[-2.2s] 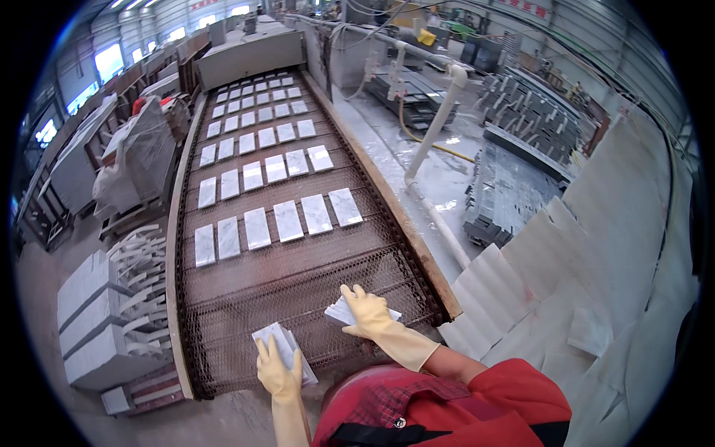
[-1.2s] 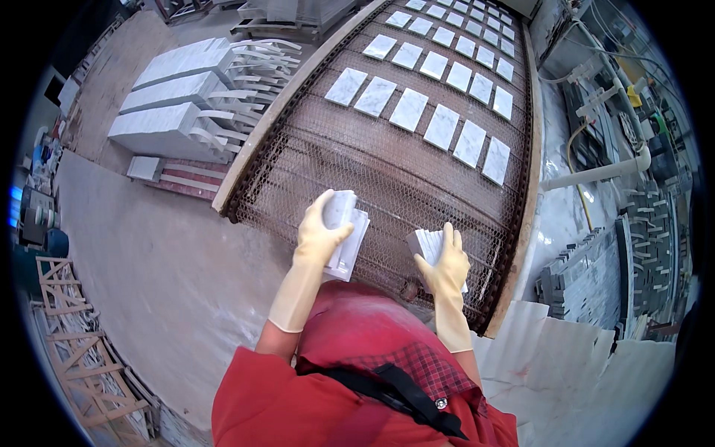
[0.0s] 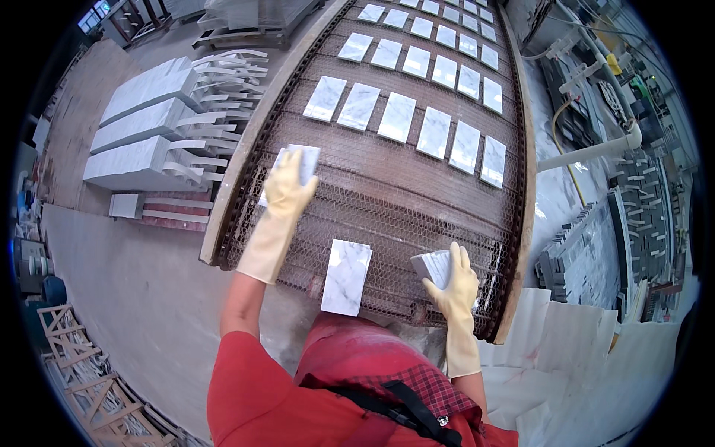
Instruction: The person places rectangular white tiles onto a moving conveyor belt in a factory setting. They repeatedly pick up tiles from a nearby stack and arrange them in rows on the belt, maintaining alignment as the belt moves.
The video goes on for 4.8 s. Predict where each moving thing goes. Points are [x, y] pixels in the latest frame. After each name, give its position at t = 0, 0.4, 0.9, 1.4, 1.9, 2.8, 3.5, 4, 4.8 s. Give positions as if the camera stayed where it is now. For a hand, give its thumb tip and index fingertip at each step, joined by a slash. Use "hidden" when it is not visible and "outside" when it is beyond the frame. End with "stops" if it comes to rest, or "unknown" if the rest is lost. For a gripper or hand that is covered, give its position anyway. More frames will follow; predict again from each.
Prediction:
stack of white marble tiles: [346, 277] [346, 277] [346, 277] [348, 270] [349, 262] [351, 268] [355, 265] [352, 266] [347, 270]
thick stack of white marble tiles: [439, 274] [440, 271] [440, 270] [440, 269] [440, 267] [440, 268] [441, 267] [440, 267] [422, 315]
white marble tile: [297, 171] [322, 186] stops
left hand: [314, 179]/[298, 149] [338, 192]/[325, 165] [338, 189]/[329, 163] [366, 272]/[347, 236] [366, 271]/[344, 234] [279, 272]/[259, 238] [372, 276]/[356, 240] [369, 276]/[354, 239] [356, 273]/[340, 233]
right hand: [427, 283]/[457, 243] [427, 281]/[457, 242] [427, 279]/[457, 240] [428, 279]/[462, 241] [430, 277]/[463, 238] [431, 276]/[463, 240] [433, 275]/[465, 238] [432, 278]/[464, 238] [415, 334]/[437, 289]

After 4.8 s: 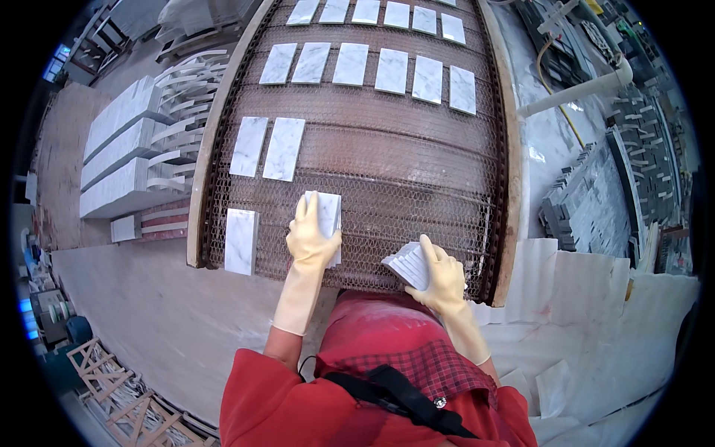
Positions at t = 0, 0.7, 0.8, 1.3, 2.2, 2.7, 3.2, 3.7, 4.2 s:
stack of white marble tiles: [321, 227] [327, 227] [327, 227] [327, 227] [327, 227] [327, 227] [327, 220] [361, 200] [406, 151]
left hand: [335, 231]/[309, 192] [336, 154]/[320, 121] [336, 154]/[320, 121] [338, 155]/[324, 121] [380, 151]/[364, 133] [366, 151]/[350, 129] [344, 220]/[322, 192] [373, 203]/[347, 169] [415, 152]/[402, 125]

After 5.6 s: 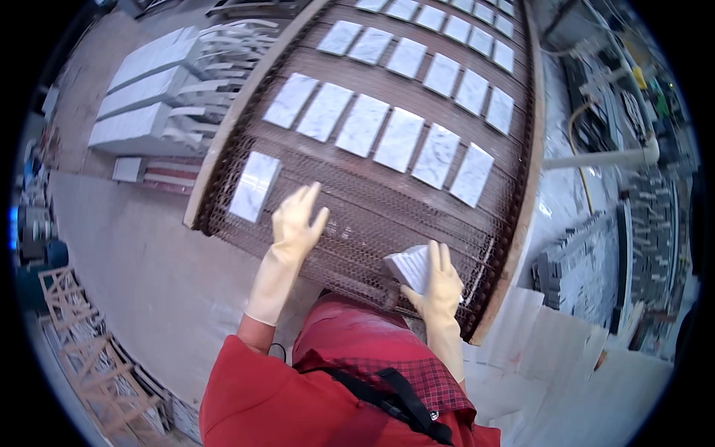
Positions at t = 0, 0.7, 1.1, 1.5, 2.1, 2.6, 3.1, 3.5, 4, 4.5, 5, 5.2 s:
thick stack of white marble tiles: [417, 270] [419, 266] [420, 266] [419, 265] [417, 265] [415, 265] [413, 265] [414, 264] [414, 264] [414, 262] [414, 266] [399, 276]
left hand: [323, 208]/[314, 183] [272, 199]/[254, 163] [272, 205]/[253, 169] [281, 206]/[258, 169] [314, 219]/[297, 183] [350, 229]/[334, 199] [326, 221]/[314, 197] [307, 221]/[296, 191] [305, 223]/[299, 193] [271, 215]/[259, 192] [265, 211]/[257, 188] [278, 224]/[266, 199]
right hand: [406, 289]/[434, 241] [412, 285]/[439, 240] [413, 284]/[439, 239] [412, 283]/[438, 239] [408, 282]/[434, 240] [406, 282]/[432, 240] [406, 283]/[431, 241] [405, 282]/[431, 241] [406, 280]/[431, 240] [409, 279]/[433, 235] [407, 277]/[438, 231] [392, 283]/[426, 239]

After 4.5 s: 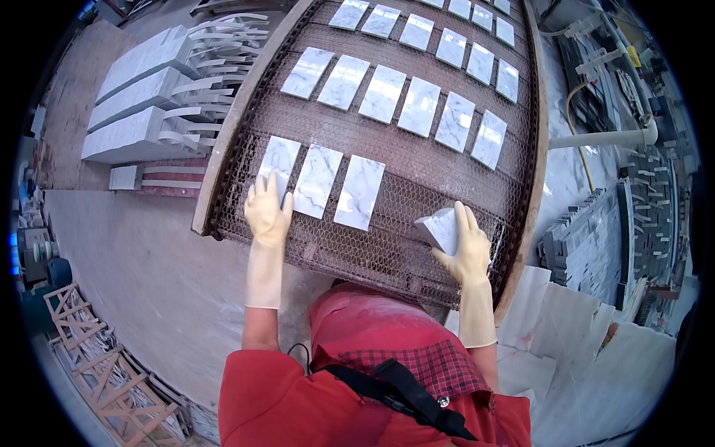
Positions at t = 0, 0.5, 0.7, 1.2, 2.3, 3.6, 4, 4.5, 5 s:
thick stack of white marble tiles: [442, 231] [443, 236] [430, 247] [364, 274] [322, 298] [326, 298] [328, 301] [345, 288] [354, 288]
left hand: [287, 193]/[274, 169] [280, 190]/[272, 165] [298, 200]/[284, 174] [342, 272]/[370, 246] [285, 292]/[310, 269] [290, 290]/[317, 268] [292, 292]/[318, 270] [337, 275]/[348, 262] [342, 299]/[337, 279]
right hand: [438, 251]/[460, 202] [437, 248]/[464, 198] [425, 253]/[453, 207] [363, 288]/[389, 228] [417, 190]/[420, 194] [486, 213]/[483, 218] [498, 231]/[502, 224] [354, 302]/[352, 282] [358, 302]/[351, 290]

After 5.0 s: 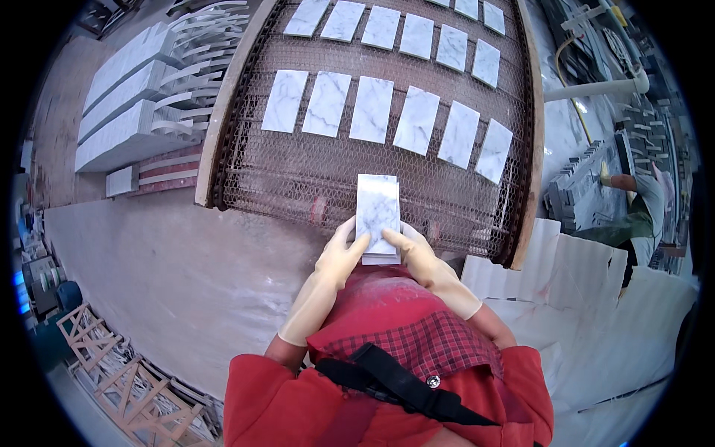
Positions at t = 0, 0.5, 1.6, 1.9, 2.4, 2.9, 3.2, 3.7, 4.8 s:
white marble tile: hidden hidden hidden hidden [337, 207] [260, 189] stops
left hand: [367, 232]/[357, 217] [354, 240]/[351, 230] [361, 226]/[336, 206] [378, 221]/[354, 185] [353, 214]/[315, 178] [278, 197]/[251, 169] [281, 200]/[256, 171] [317, 199]/[297, 177] [390, 219]/[377, 183]
right hand: [386, 229]/[375, 222] [380, 240]/[378, 228] [439, 300]/[437, 286] [444, 290]/[442, 277] [420, 270]/[421, 257] [405, 274]/[408, 259] [406, 280]/[409, 266] [410, 283]/[413, 268] [412, 296]/[415, 282]

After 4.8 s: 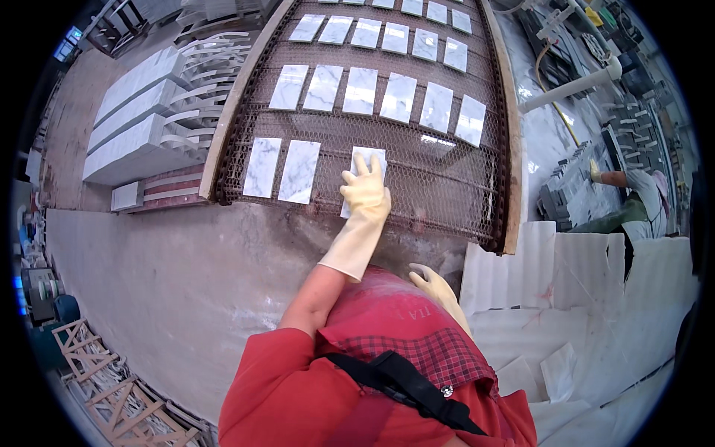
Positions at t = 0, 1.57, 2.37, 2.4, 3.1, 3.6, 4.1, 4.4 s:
thick stack of white marble tiles: [364, 181] [343, 164] [382, 171] [386, 172] hidden hidden hidden hidden
left hand: [383, 191]/[368, 157] [359, 176]/[347, 140] [401, 182]/[386, 149] [404, 181]/[389, 148] [387, 170]/[377, 144] [351, 177]/[348, 151] [349, 178]/[352, 152] [355, 180]/[357, 155]

